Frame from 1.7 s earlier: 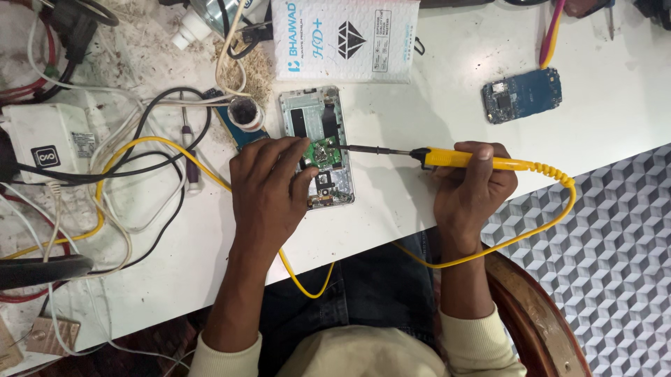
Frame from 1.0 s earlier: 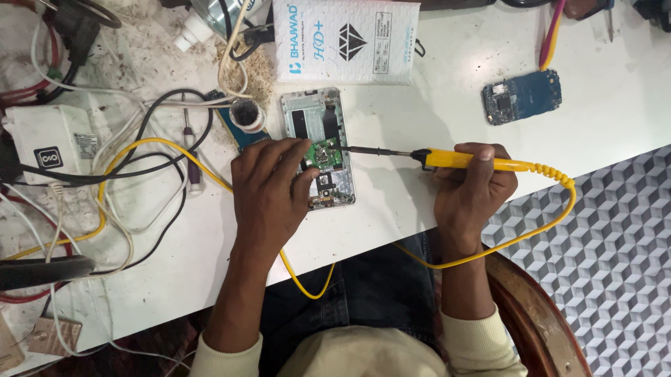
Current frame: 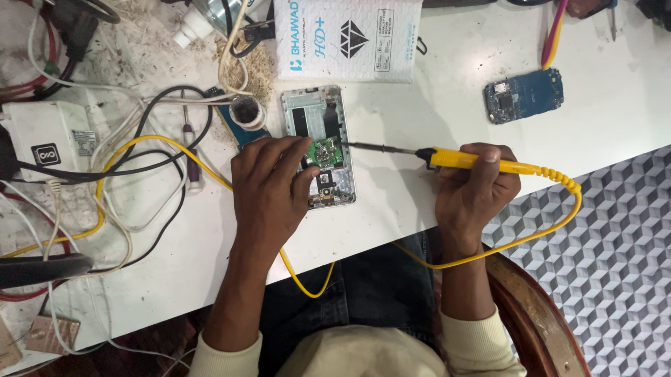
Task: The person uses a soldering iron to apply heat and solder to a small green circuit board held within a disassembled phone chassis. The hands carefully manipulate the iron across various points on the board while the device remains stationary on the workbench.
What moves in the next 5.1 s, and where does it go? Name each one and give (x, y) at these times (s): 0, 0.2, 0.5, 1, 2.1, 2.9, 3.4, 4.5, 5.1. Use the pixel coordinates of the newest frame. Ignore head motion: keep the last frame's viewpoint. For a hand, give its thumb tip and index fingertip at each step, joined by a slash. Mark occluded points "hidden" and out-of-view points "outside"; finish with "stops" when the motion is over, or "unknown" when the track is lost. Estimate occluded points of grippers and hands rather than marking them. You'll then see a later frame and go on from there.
right hand: (496, 153)/(466, 153) (495, 152)/(466, 155) (491, 153)/(462, 152) (484, 150)/(460, 151) (483, 155)/(458, 153) (485, 154)/(462, 154) (484, 154)/(461, 152) (483, 159)/(461, 158) (493, 162)/(467, 162)

